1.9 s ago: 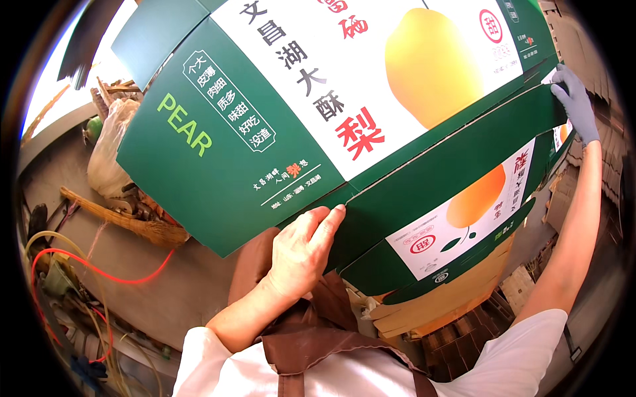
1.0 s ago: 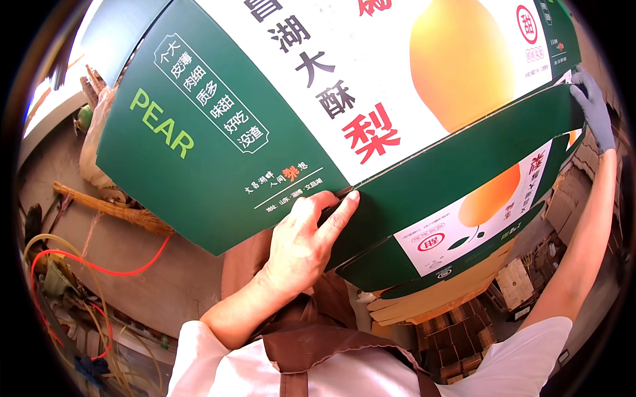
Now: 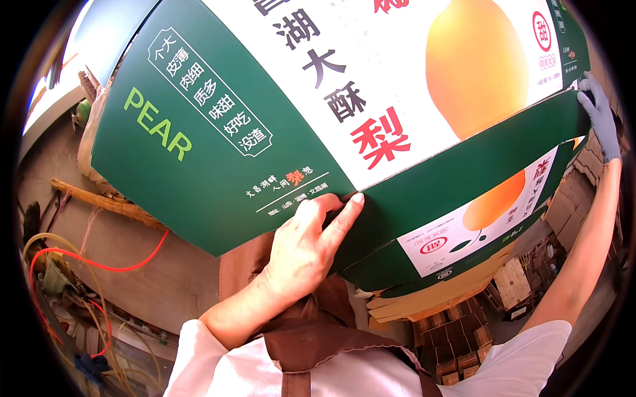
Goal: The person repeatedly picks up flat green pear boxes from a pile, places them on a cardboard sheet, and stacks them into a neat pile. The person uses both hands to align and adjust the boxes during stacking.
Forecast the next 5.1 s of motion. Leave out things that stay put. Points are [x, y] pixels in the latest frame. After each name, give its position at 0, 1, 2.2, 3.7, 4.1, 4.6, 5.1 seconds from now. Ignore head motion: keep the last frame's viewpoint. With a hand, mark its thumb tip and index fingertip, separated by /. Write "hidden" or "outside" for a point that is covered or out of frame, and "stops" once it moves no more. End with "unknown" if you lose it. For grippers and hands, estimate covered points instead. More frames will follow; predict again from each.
green pear box sheet with rounded flaps: [484, 213] [472, 191] [473, 190] [464, 190] [496, 179] stops
left hand: [328, 227]/[358, 195] [343, 204]/[364, 175] [350, 201]/[369, 172] [342, 202]/[368, 178] [320, 221]/[331, 200] unknown
right hand: [585, 94]/[586, 90] [575, 86]/[578, 83] [574, 80]/[581, 73] [544, 36]/[564, 40] [362, 95]/[425, 55] [334, 133]/[412, 90] unknown

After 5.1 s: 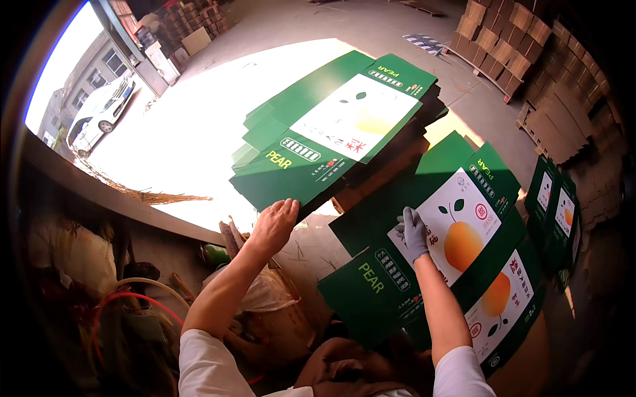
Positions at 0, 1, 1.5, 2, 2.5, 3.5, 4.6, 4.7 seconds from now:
green box sheet with PEAR lettering: [353, 119] [440, 215] [451, 221] stops
green pear box sheet with rounded flaps: hidden hidden [512, 375] [517, 378] [537, 395] [529, 341] [511, 321] [510, 318]
left hand: [288, 222]/[294, 207] [374, 340]/[383, 319] [472, 379]/[482, 371] [478, 360]/[488, 351] [473, 345]/[483, 336] [488, 350]/[489, 344] [453, 351]/[460, 339] [450, 347]/[457, 335]
right hand: [408, 211]/[407, 210] [458, 278]/[457, 277] outside outside unknown

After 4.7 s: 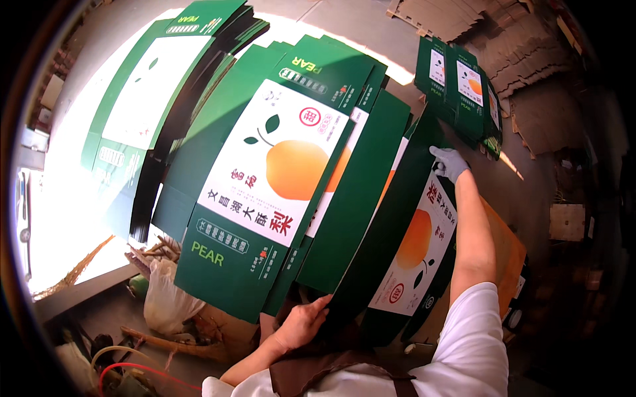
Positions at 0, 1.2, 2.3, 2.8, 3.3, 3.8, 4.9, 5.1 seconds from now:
green pear box sheet with rounded flaps: [414, 241] [419, 220] [423, 220] [424, 220] [425, 220] [426, 220] [393, 225] [393, 224]
left hand: [326, 314]/[330, 296] [297, 279]/[299, 255] [299, 279]/[300, 253] [298, 278]/[300, 253] [299, 278]/[300, 254] [299, 278]/[300, 254] [296, 262]/[297, 244] [297, 261]/[297, 243]
right hand: [429, 147]/[433, 153] [405, 122]/[408, 125] [406, 122]/[409, 124] [406, 122]/[408, 125] [406, 122]/[408, 125] [407, 122]/[408, 124] [391, 123]/[399, 120] [390, 122]/[398, 118]

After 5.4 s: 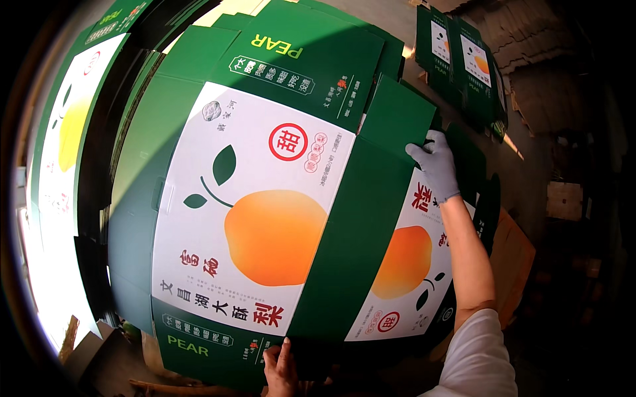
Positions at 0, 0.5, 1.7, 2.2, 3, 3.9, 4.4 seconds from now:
green box sheet with PEAR lettering: [70, 137] [70, 137] [70, 137] [70, 137] [82, 139] [253, 237] [250, 201]
left hand: [291, 357]/[287, 340] [291, 357]/[287, 341] [289, 358]/[287, 342] [274, 369]/[267, 360] [104, 347]/[92, 334] outside outside/[311, 392]
right hand: [410, 145]/[420, 137] [407, 151]/[422, 131] [317, 116]/[330, 84] [239, 324]/[237, 297] [244, 350]/[246, 327] [308, 323]/[306, 310] [424, 346]/[426, 330]

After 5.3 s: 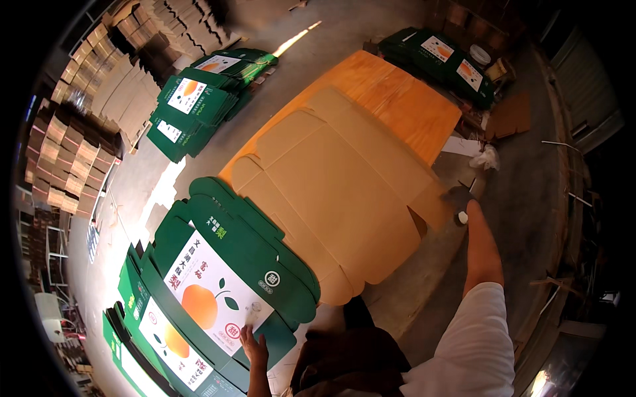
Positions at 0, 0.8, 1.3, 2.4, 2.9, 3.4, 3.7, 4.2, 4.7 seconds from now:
green pear box sheet with rounded flaps: [333, 194] [148, 377] [203, 355] [156, 378] [157, 373] [176, 381] [186, 379] [191, 376] [193, 374]
left hand: [262, 338]/[250, 327] [179, 372]/[187, 357] [223, 378]/[226, 374] [238, 395]/[236, 390] [236, 384]/[232, 381] [243, 387]/[229, 381] [246, 391]/[230, 381] stops
right hand: [443, 194]/[450, 191] [167, 387]/[161, 381] [205, 389]/[214, 381] [164, 289]/[165, 287] [151, 296]/[150, 292] [152, 292]/[150, 286] [151, 289]/[149, 283] [150, 285]/[148, 279] [151, 284]/[148, 278]

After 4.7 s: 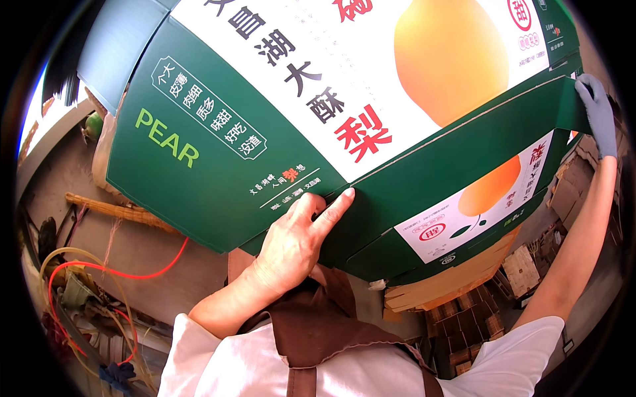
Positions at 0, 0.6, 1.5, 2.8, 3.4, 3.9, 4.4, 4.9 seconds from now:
green pear box sheet with rounded flaps: [481, 196] [482, 193] [518, 172] [532, 171] [534, 171] [530, 170] [533, 170] [525, 171]
left hand: [318, 239]/[349, 193] [315, 229]/[350, 191] [318, 212]/[350, 178] [330, 204]/[354, 168] [331, 203]/[355, 167] stops
right hand: [582, 84]/[584, 80] [581, 82]/[583, 78] [568, 72]/[569, 70] [565, 64]/[565, 63] [569, 65]/[569, 64] [562, 62]/[562, 60] [556, 64]/[563, 54] [531, 69]/[549, 57]

